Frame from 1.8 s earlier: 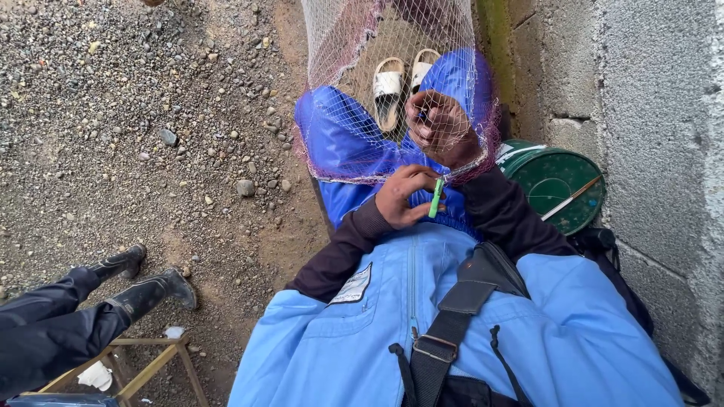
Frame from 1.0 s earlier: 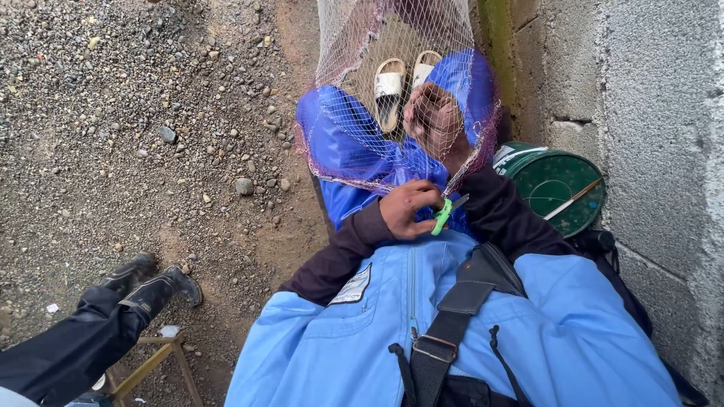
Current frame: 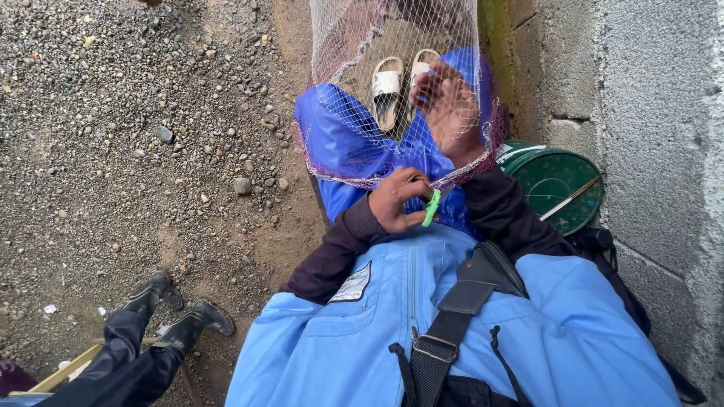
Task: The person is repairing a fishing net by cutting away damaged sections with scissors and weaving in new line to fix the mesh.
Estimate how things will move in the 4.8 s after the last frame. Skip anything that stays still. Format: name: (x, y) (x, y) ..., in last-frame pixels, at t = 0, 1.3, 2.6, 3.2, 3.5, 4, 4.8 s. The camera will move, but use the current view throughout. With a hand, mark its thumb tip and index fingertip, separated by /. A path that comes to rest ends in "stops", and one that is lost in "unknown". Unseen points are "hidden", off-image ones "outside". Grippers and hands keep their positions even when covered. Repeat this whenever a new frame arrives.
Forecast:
green-handled scissors: (433, 207) (399, 139) (426, 160) (416, 154) (401, 127) (396, 109) (399, 103)
left hand: (426, 218)/(430, 200) (420, 171)/(411, 147) (444, 191)/(438, 169) (409, 170)/(400, 153) (377, 142)/(384, 119) (374, 130)/(366, 116) (376, 121)/(377, 109)
right hand: (448, 84)/(434, 66) (503, 81)/(430, 71) (490, 85)/(415, 81) (499, 101)/(435, 93) (490, 105)/(424, 93) (488, 95)/(424, 95) (485, 97)/(423, 89)

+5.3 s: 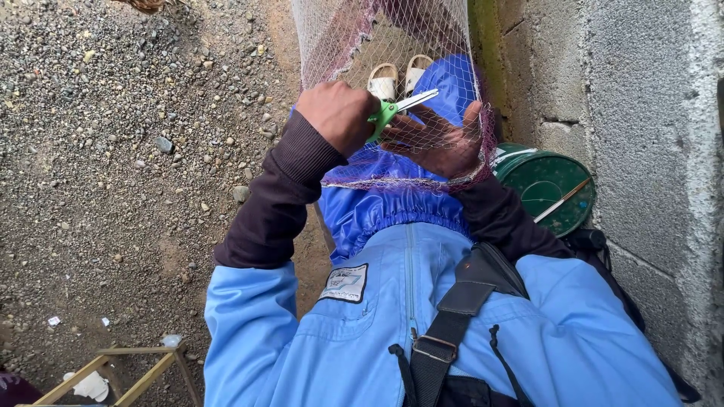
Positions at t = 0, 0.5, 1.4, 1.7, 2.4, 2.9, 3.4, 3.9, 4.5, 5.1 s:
green-handled scissors: (391, 111) (386, 132) (404, 131) stops
left hand: (369, 129)/(363, 122) (372, 155)/(367, 133) (386, 149)/(386, 139) stops

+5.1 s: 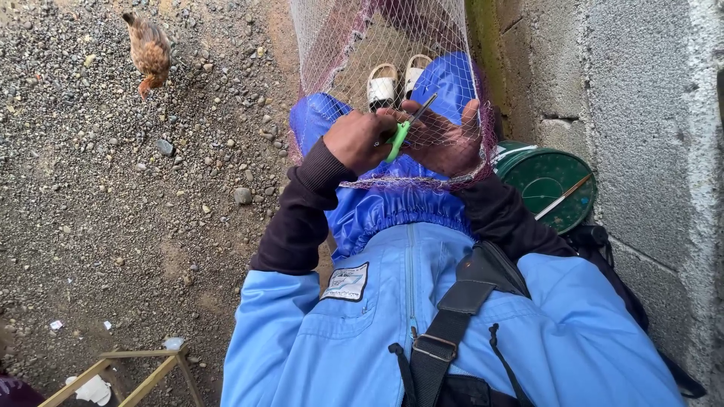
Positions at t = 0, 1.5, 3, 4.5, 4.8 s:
green-handled scissors: (404, 128) (392, 124) (389, 111) stops
left hand: (388, 147)/(383, 143) (375, 142)/(373, 127) (375, 110)/(349, 118) (378, 123)/(354, 126) (383, 119)/(354, 128)
right hand: (478, 100)/(403, 98) (481, 105)/(405, 100) (480, 104)/(403, 115) (483, 102)/(401, 116) (480, 104)/(398, 111)

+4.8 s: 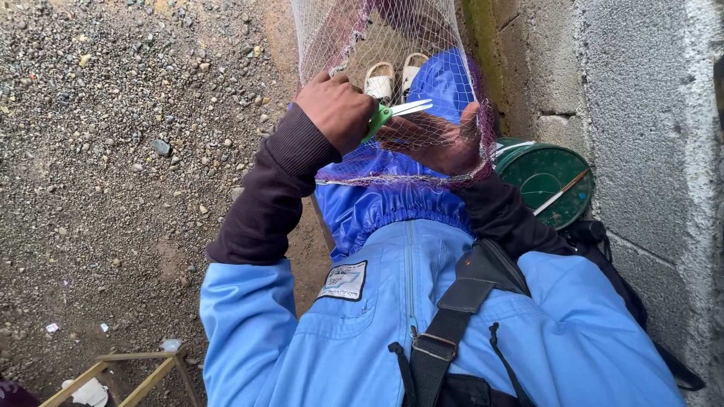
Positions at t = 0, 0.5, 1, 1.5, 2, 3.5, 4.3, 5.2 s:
green-handled scissors: (386, 113) (386, 113) (388, 118) (368, 141) (397, 181) (422, 199) (506, 180) hidden
wooden netting needle with line: (560, 192) (560, 192) (560, 192) (560, 192) (560, 192) (560, 192) (578, 195) (582, 226)
white fishing net with purple edging: (387, 88) (387, 88) (388, 88) (386, 91) (386, 96) (374, 90) (367, 78) (367, 78)
left hand: (380, 118)/(351, 128) (377, 118)/(348, 126) (359, 126)/(350, 132) (375, 164)/(368, 155) (408, 203)/(411, 190) (426, 207)/(423, 198) (486, 180)/(488, 158) (562, 184)/(556, 184)
right hand: (476, 102)/(394, 110) (477, 101)/(401, 110) (487, 106)/(402, 101) (486, 103)/(411, 90) (492, 89)/(421, 80) (410, 137)/(401, 140) (558, 184)/(581, 188) (581, 225)/(591, 212)

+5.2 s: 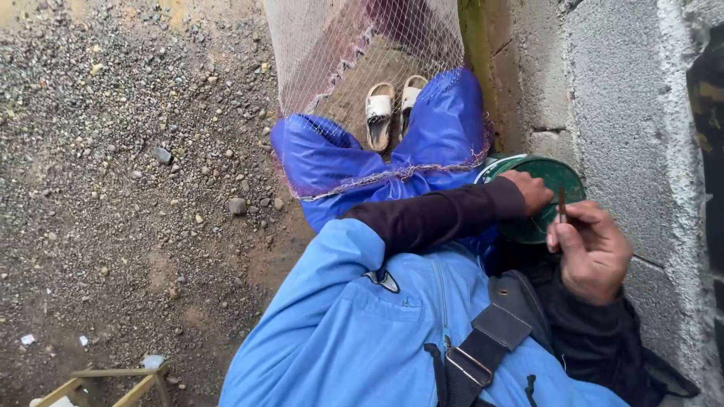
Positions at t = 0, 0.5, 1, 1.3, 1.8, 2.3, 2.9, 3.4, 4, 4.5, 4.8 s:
wooden netting needle with line: (562, 211) (481, 157) (351, 132) (331, 131) (387, 153) (403, 147) (390, 144) (389, 138) hidden hidden hidden
left hand: (542, 200)/(536, 200) (466, 180)/(483, 144) (323, 132)/(336, 128) (291, 127)/(302, 122) (390, 161)/(405, 149) (405, 158)/(423, 151) (410, 147)/(390, 172) (409, 148)/(381, 168) (395, 149)/(400, 134) (345, 121)/(355, 102) (333, 95)/(333, 81)
right hand: (560, 227)/(569, 214) (497, 182)/(496, 166) (413, 171)/(406, 176) (420, 149)/(414, 152) (479, 117)/(470, 121) (503, 104)/(493, 112) (489, 107)/(481, 114) (480, 121)/(473, 131) (493, 113)/(484, 121) (438, 126)/(433, 132) (427, 132)/(424, 132)

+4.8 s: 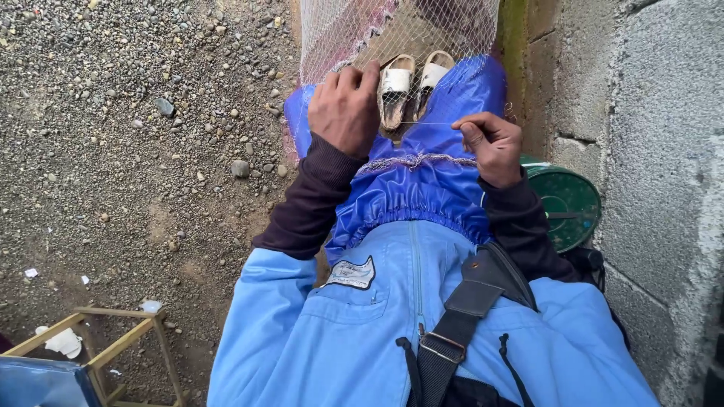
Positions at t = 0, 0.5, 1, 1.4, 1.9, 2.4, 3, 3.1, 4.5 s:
wooden netting needle with line: hidden hidden (450, 157) (458, 179) (469, 208) (518, 211) (505, 223) (474, 228) (405, 126)
white fishing net with purple edging: (396, 75) (396, 75) (396, 75) (396, 75) (388, 90) (380, 97) (379, 90) (379, 90) (394, 93)
left hand: (366, 73)/(368, 58) (397, 78)/(388, 65) (484, 203)/(495, 200) (418, 136)/(386, 98) (483, 191)/(488, 169) (535, 193)/(547, 151) (524, 222)/(528, 198) (489, 228)/(476, 211) (399, 128)/(394, 124)
right hand: (461, 128)/(458, 127) (469, 121)/(463, 121) (492, 108)/(480, 113) (474, 103)/(466, 104) (439, 100)/(438, 98) (425, 104)/(430, 96) (442, 100)/(439, 100) (447, 101)/(441, 102) (438, 114)/(429, 118)

